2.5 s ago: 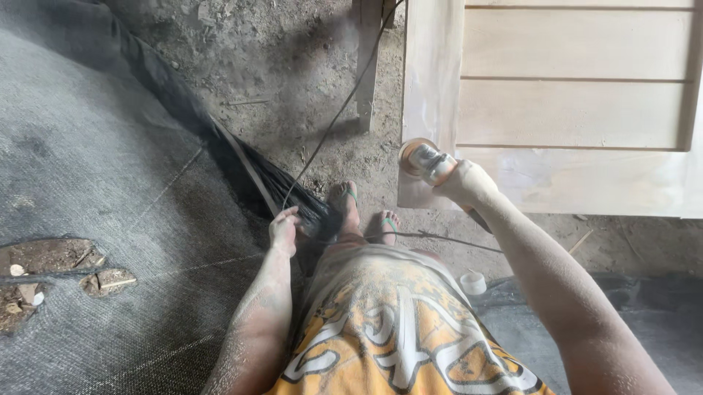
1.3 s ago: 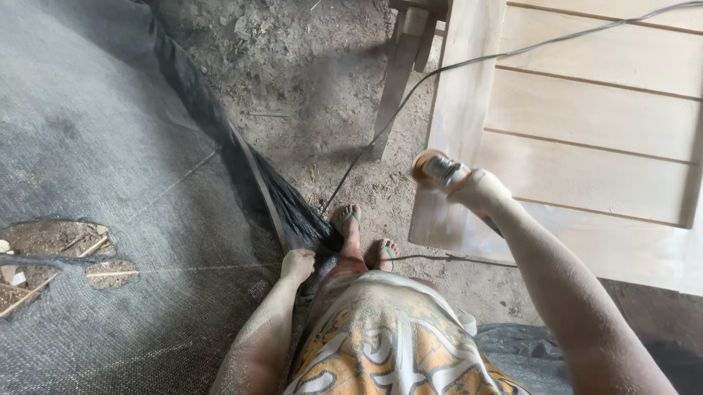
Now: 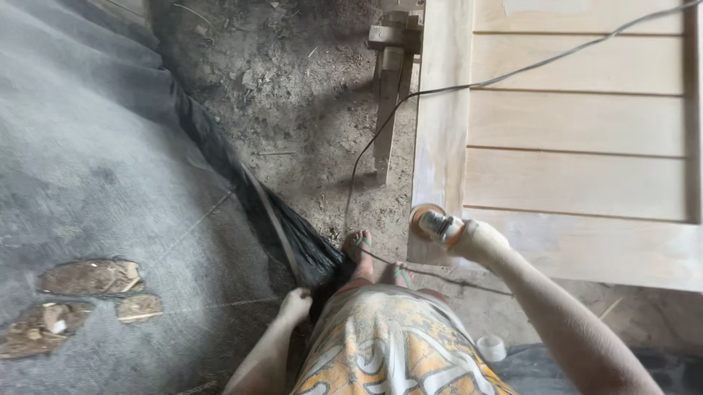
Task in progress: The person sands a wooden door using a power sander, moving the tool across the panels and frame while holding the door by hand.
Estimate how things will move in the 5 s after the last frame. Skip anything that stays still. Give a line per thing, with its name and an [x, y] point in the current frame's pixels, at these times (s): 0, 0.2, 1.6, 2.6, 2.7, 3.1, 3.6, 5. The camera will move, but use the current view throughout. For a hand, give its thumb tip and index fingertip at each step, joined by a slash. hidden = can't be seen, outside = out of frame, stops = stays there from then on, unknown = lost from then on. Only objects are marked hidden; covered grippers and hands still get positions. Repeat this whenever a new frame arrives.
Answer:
orange power sander: [447, 230] [444, 185] [465, 198] [459, 211] [450, 223] [443, 229] [449, 223] [438, 238]
left hand: [311, 295]/[311, 290] [307, 325]/[301, 328] [320, 308]/[319, 300] [327, 304]/[326, 297] [323, 302]/[322, 296] [330, 305]/[328, 298] [329, 311]/[327, 304] [340, 304]/[337, 306]
right hand: [448, 238]/[457, 236] [450, 199]/[458, 195] [459, 217]/[472, 207] [456, 226]/[468, 222] [450, 240]/[463, 234] [447, 248]/[455, 235] [447, 245]/[458, 228] [442, 243]/[451, 245]

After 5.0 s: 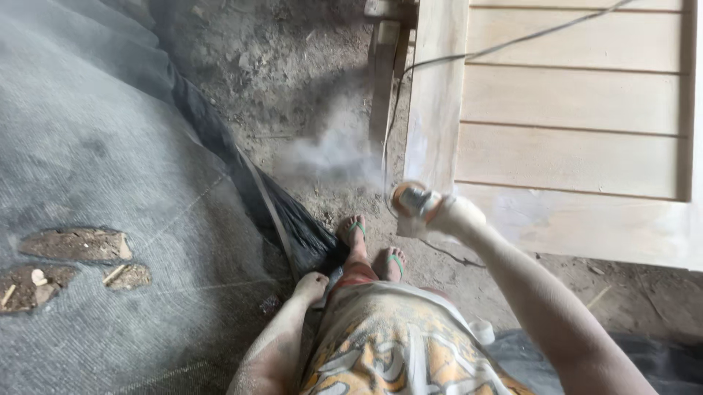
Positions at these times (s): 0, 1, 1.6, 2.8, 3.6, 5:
orange power sander: [428, 207] [433, 215] [430, 226] [520, 252] [471, 217] outside
left hand: [329, 274]/[327, 276] [330, 281]/[328, 280] [326, 274]/[325, 277] [337, 269]/[335, 268] [398, 129]/[394, 128] [427, 120]/[408, 128]
right hand: [432, 212]/[441, 215] [435, 233]/[441, 225] [430, 244]/[444, 231] [508, 272]/[519, 263] [457, 230]/[469, 226] [686, 224]/[701, 236]

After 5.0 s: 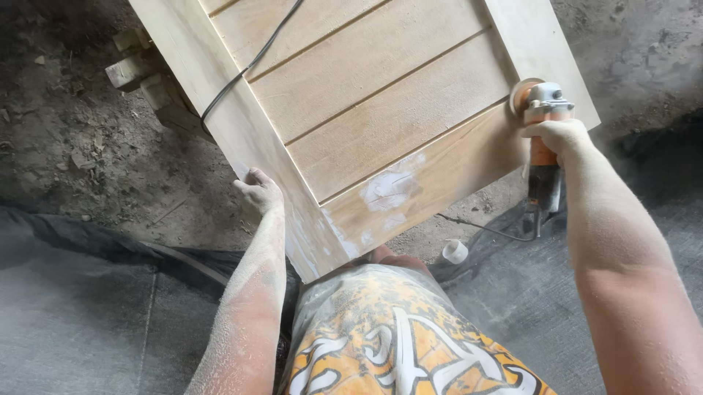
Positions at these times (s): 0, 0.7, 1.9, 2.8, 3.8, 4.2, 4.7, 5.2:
orange power sander: [545, 134] [387, 211] [538, 142] [381, 237] [427, 204] [387, 218] [444, 189] [534, 139]
right hand: [523, 132]/[543, 130] [382, 239]/[390, 223] [518, 136]/[541, 137] [372, 263]/[386, 240] [411, 217]/[427, 205] [374, 240]/[387, 220] [428, 204]/[444, 191] [510, 143]/[529, 140]

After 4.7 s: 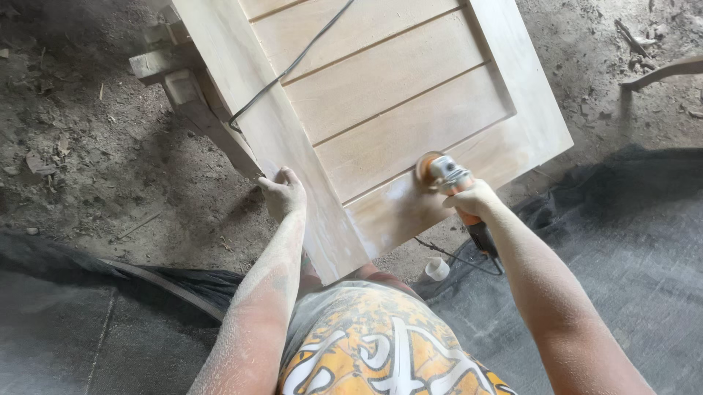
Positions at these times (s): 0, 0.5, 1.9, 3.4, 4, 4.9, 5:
orange power sander: [459, 192] [530, 152] [451, 251] [389, 266] [473, 219] [528, 177] [497, 185]
right hand: [446, 205]/[457, 195] [511, 155]/[524, 154] [432, 258]/[445, 252] [380, 290]/[390, 275] [462, 234]/[471, 226] [510, 180]/[518, 173] [484, 196]/[496, 189]

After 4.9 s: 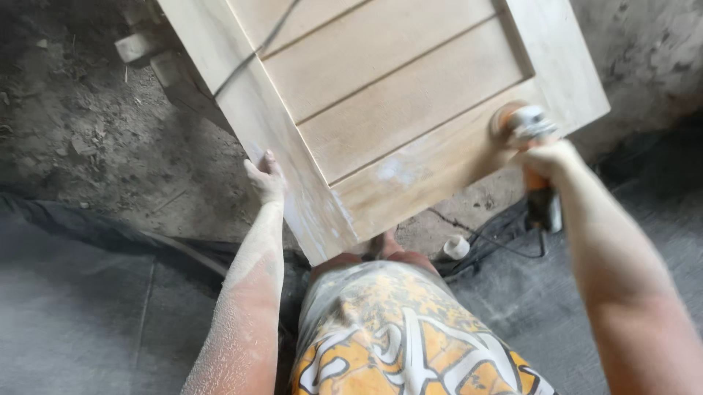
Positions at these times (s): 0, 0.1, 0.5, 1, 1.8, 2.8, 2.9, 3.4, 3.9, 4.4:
orange power sander: [534, 151] [494, 161] [369, 198] [474, 151] [595, 126] [562, 162] [586, 151] [614, 139] [616, 133] [552, 113]
right hand: [512, 155]/[524, 147] [478, 174]/[494, 165] [376, 223]/[382, 202] [460, 170]/[470, 154] [573, 124]/[586, 120] [545, 168]/[554, 166] [571, 154]/[580, 155] [589, 141]/[600, 141] [595, 132]/[606, 130] [538, 130]/[550, 118]

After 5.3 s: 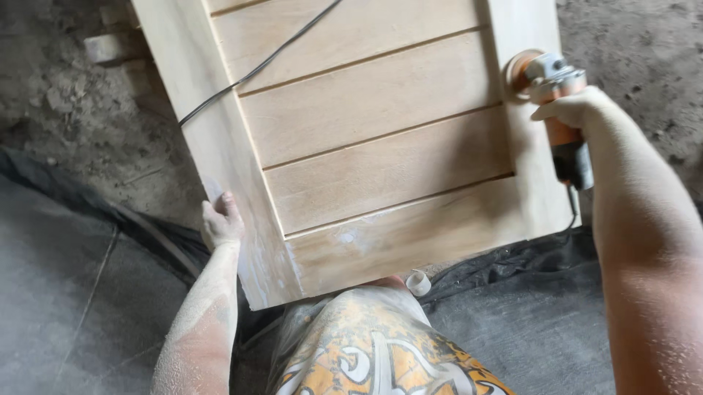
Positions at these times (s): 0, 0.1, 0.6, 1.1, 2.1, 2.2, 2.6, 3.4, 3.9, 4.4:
orange power sander: [558, 104] [559, 91] [582, 137] [549, 260] [348, 275] [321, 284] [254, 310] [227, 189] [251, 312] [232, 344]
left hand: [230, 194]/[210, 205] [229, 195]/[214, 207] [232, 194]/[218, 207] [232, 191]/[221, 204] [228, 239]/[225, 238] [228, 267]/[222, 259] [216, 337]/[218, 328] [174, 361]/[177, 358] [42, 235]/[46, 234] [162, 188]/[155, 146]
right hand: [533, 117]/[553, 109] [533, 100]/[554, 92] [554, 145]/[569, 141] [532, 257]/[544, 253] [336, 295]/[351, 276] [308, 306]/[324, 286] [249, 325]/[268, 302] [226, 216]/[236, 192] [233, 326]/[254, 309] [212, 347]/[229, 334]

